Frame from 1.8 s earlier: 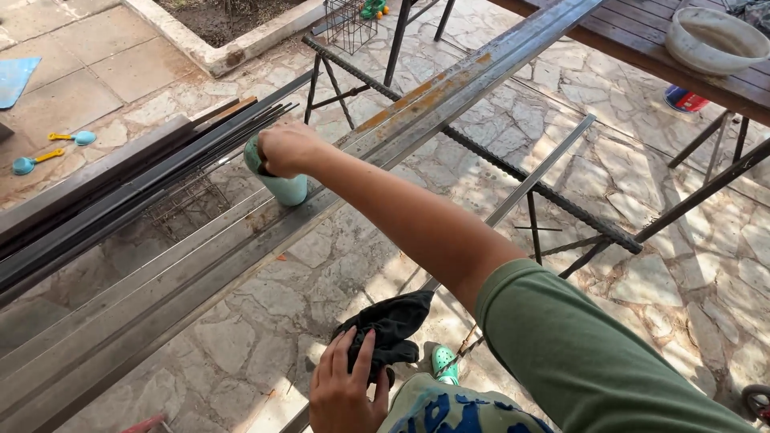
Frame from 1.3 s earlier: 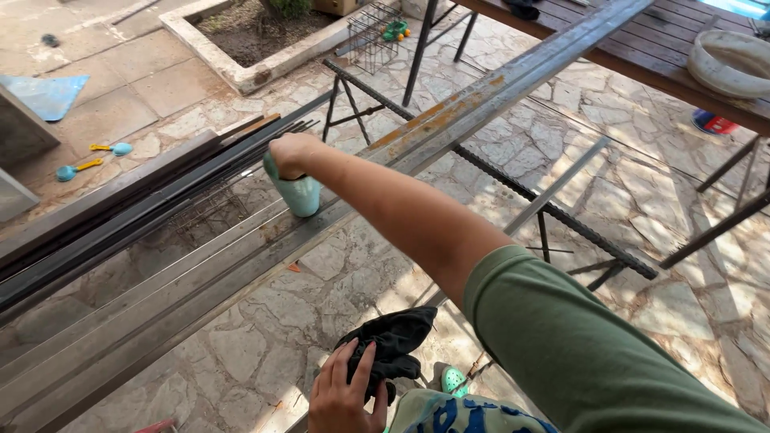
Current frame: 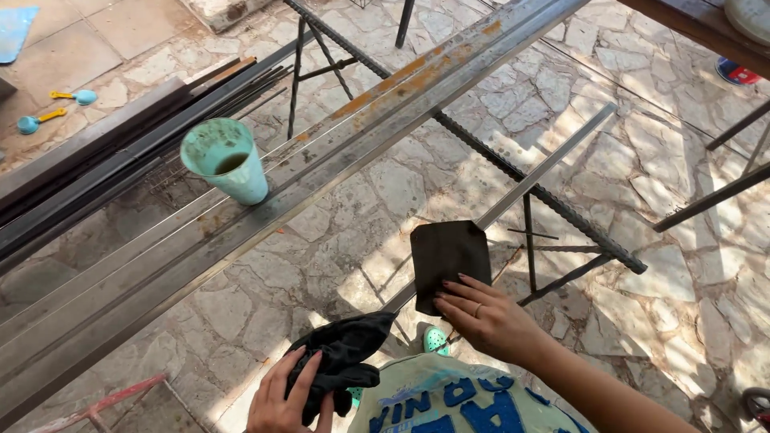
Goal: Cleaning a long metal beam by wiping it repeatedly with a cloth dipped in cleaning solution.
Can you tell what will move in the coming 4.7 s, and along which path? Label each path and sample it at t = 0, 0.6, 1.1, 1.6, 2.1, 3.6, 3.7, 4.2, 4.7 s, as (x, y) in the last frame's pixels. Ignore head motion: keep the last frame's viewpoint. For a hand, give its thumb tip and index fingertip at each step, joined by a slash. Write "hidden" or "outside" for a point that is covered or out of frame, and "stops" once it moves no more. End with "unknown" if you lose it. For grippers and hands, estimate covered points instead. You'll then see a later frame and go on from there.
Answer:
dark rectangular scouring pad: (450, 262) (417, 302) (437, 265) (433, 283) (472, 240) (464, 231) (439, 264) (450, 258) (446, 259)
left hand: (328, 386)/(321, 350) (327, 387)/(315, 348) (322, 377)/(310, 346) (312, 355)/(294, 345) (303, 367)/(292, 354) (301, 362)/(293, 352) stops
right hand: (446, 324)/(433, 305) (349, 279)/(370, 235) (388, 222)/(413, 210) (387, 287)/(411, 228) (427, 232)/(447, 201) (408, 212)/(434, 185) (378, 251)/(401, 210) (412, 217)/(428, 210) (404, 271)/(447, 221)

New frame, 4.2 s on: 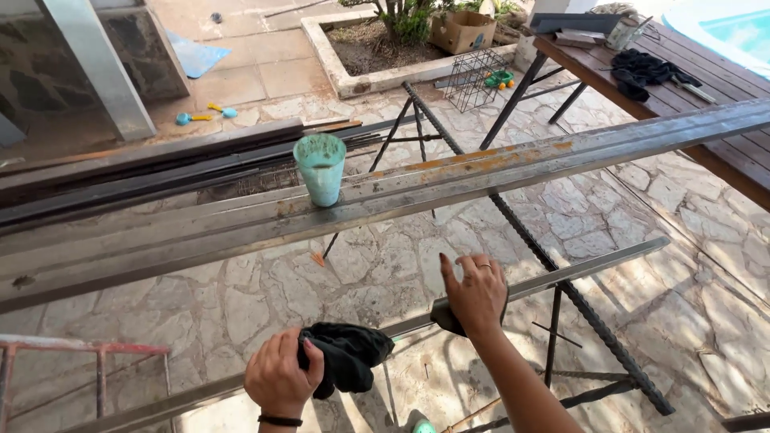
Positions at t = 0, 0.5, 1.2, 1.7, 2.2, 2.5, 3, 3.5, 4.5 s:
dark rectangular scouring pad: (463, 312) (460, 308) (505, 292) (453, 316) (477, 327) (472, 332) (510, 296) (464, 334) (500, 298)
left hand: (304, 341)/(300, 331) (301, 340)/(298, 334) (302, 340)/(297, 332) (300, 343)/(298, 334) (299, 346)/(296, 337) (295, 350)/(294, 338) (294, 348)/(294, 340) (296, 353)/(292, 344) (293, 358)/(288, 349)
right hand: (442, 259)/(458, 265) (418, 302)/(471, 276) (464, 305)/(508, 270) (406, 354)/(445, 286) (447, 380)/(478, 303) (445, 389)/(471, 310) (471, 341)/(501, 276) (429, 408)/(443, 312) (464, 349)/(484, 281)

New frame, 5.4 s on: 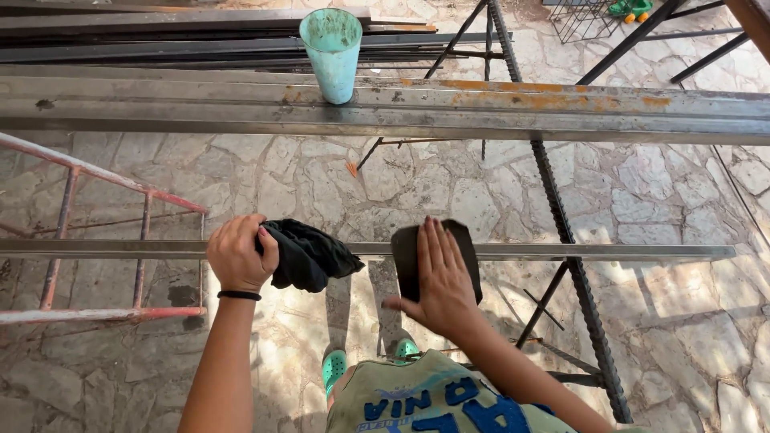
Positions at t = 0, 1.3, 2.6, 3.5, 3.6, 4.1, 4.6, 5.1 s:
dark rectangular scouring pad: (436, 261) (294, 255) (251, 246) (375, 250) (280, 246) (295, 254) (318, 240) (337, 248)
crumpled black cloth: (307, 253) (171, 253) (175, 248) (176, 249) (177, 247) (176, 246) (162, 246) (160, 248)
left hand: (264, 229)/(264, 222) (146, 222)/(140, 244) (148, 224)/(144, 239) (148, 224)/(145, 239) (147, 223)/(144, 238) (145, 223)/(143, 239) (128, 216)/(132, 237) (126, 217)/(128, 241)
right hand: (377, 311)/(419, 231) (244, 313)/(289, 237) (184, 292)/(246, 220) (316, 264)/(378, 228) (216, 297)/(271, 229) (246, 293)/(301, 237) (264, 261)/(318, 213) (281, 275)/(335, 229)

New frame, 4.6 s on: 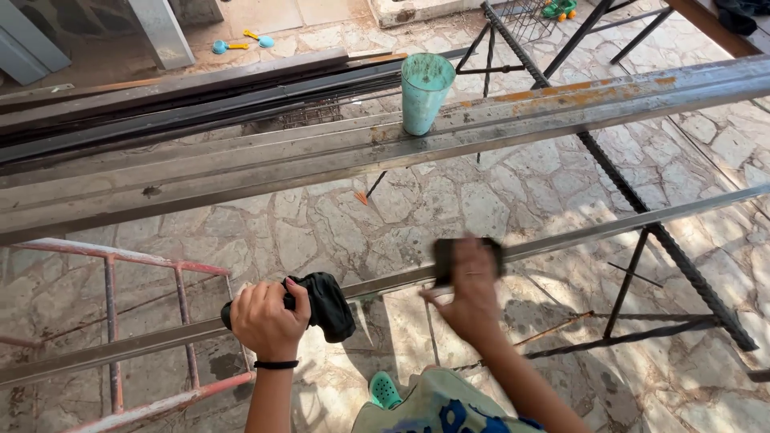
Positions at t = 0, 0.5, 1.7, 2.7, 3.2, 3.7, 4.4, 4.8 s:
dark rectangular scouring pad: (467, 260) (484, 263) (477, 263) (494, 267) (533, 274) (601, 232) (570, 255) (515, 265)
left hand: (284, 281)/(285, 302) (282, 283)/(283, 306) (278, 283)/(282, 306) (269, 289)/(274, 312) (268, 290)/(274, 314) (269, 291)/(275, 315) (270, 291)/(274, 314) (274, 290)/(278, 309)
right hand: (416, 293)/(460, 235) (433, 302)/(477, 247) (431, 314)/(470, 247) (437, 311)/(477, 237) (497, 328)/(518, 250) (558, 271)/(587, 216) (539, 311)/(561, 240) (486, 327)/(502, 252)

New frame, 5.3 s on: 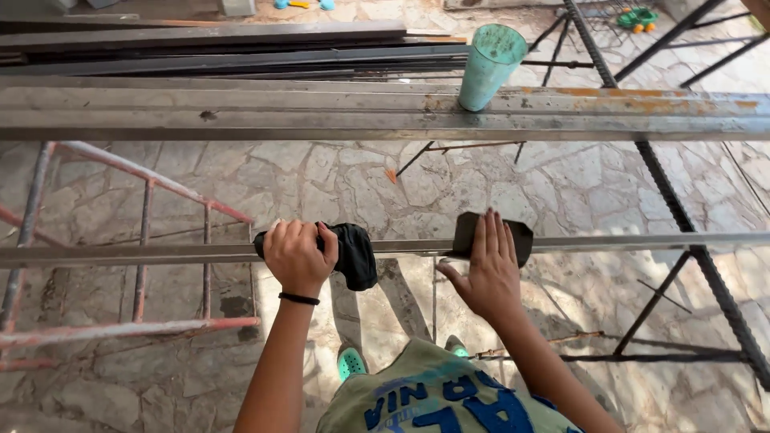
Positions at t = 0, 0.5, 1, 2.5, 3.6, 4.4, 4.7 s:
dark rectangular scouring pad: (491, 239) (437, 243) (413, 272) (433, 246) (490, 244) (488, 246) (390, 251)
right hand: (431, 272)/(480, 219) (373, 268)/(426, 214) (358, 313)/(409, 243) (361, 280)/(422, 224) (428, 265)/(484, 224) (426, 269)/(481, 225) (320, 299)/(371, 232)

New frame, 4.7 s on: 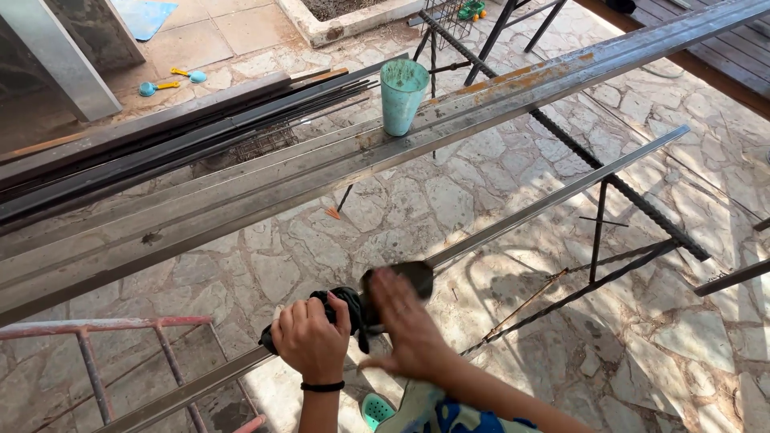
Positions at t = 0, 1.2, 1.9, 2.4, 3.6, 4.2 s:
dark rectangular scouring pad: (398, 289) (464, 241) (468, 245) (494, 237) (565, 185) (425, 276)
left hand: (328, 295)/(320, 316) (318, 297)/(319, 315) (315, 300)/(320, 315) (313, 304)/(317, 319) (303, 298)/(309, 313) (315, 296)/(313, 310)
right hand: (357, 366)/(372, 280) (409, 270)/(444, 216) (438, 310)/(445, 237) (470, 294)/(469, 230) (527, 213)/(543, 172) (410, 357)/(399, 273)

